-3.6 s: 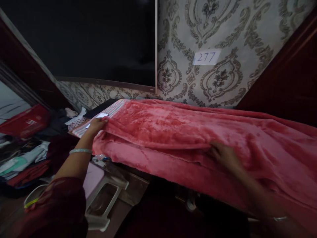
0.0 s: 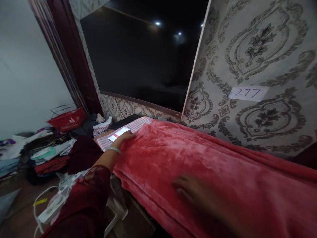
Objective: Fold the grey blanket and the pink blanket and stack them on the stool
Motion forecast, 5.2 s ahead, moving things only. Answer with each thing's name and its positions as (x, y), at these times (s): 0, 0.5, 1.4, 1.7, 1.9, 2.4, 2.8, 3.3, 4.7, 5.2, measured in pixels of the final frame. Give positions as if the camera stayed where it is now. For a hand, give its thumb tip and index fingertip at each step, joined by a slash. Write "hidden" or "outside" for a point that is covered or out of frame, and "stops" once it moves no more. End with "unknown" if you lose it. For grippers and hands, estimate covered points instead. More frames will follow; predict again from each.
pink fleece blanket: (223, 178) (208, 164) (199, 163) (195, 161) (193, 159) (191, 158) (193, 160) (194, 161) (204, 171) (203, 166)
right hand: (181, 189)/(173, 184) (169, 186)/(162, 180) (196, 149)/(194, 148) (201, 147)/(203, 150) (203, 148)/(204, 151) (203, 148)/(204, 152) (202, 148)/(203, 152) (202, 147)/(204, 153) (218, 155)/(220, 157) unknown

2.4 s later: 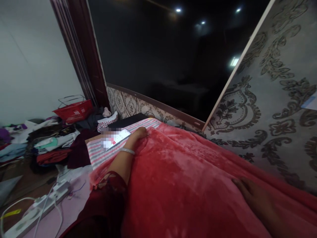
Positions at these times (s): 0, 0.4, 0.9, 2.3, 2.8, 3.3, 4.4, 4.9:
pink fleece blanket: (213, 192) (216, 195) (219, 200) (238, 226) (233, 210) outside outside outside
left hand: (149, 135)/(146, 134) (149, 134)/(145, 133) (137, 139)/(136, 140) (144, 139)/(138, 139) (145, 125)/(143, 124) (139, 140)/(137, 133) unknown
right hand: (233, 179)/(233, 183) (232, 178)/(231, 182) (233, 178)/(232, 185) (265, 200)/(263, 199) unknown

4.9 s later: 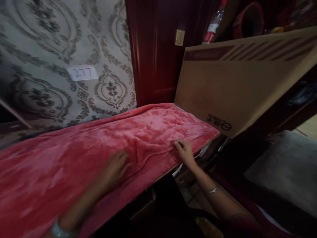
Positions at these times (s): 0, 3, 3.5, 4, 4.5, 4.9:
pink fleece blanket: (111, 152) (118, 149) (128, 144) (133, 139) (133, 139) (131, 141)
left hand: (127, 162)/(128, 161) (155, 169)/(162, 158) unknown

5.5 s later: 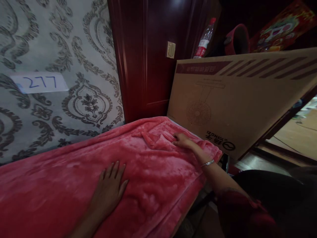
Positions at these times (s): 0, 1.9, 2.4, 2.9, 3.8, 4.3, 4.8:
pink fleece blanket: (114, 175) (118, 173) (127, 167) (124, 172) (129, 166) stops
right hand: (173, 143)/(172, 140) (166, 120)/(167, 120) (184, 132)/(186, 133) (193, 138)/(197, 140) (198, 133)/(199, 134) (201, 132)/(200, 132) (199, 134)/(201, 134)

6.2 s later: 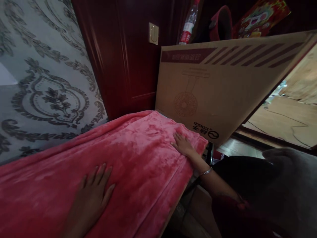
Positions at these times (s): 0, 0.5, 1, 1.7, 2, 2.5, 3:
pink fleece blanket: (106, 175) (102, 177) (122, 167) (139, 156) (138, 155) (135, 160) (126, 168)
right hand: (173, 141)/(174, 132) (164, 139)/(163, 132) (170, 137)/(174, 131) stops

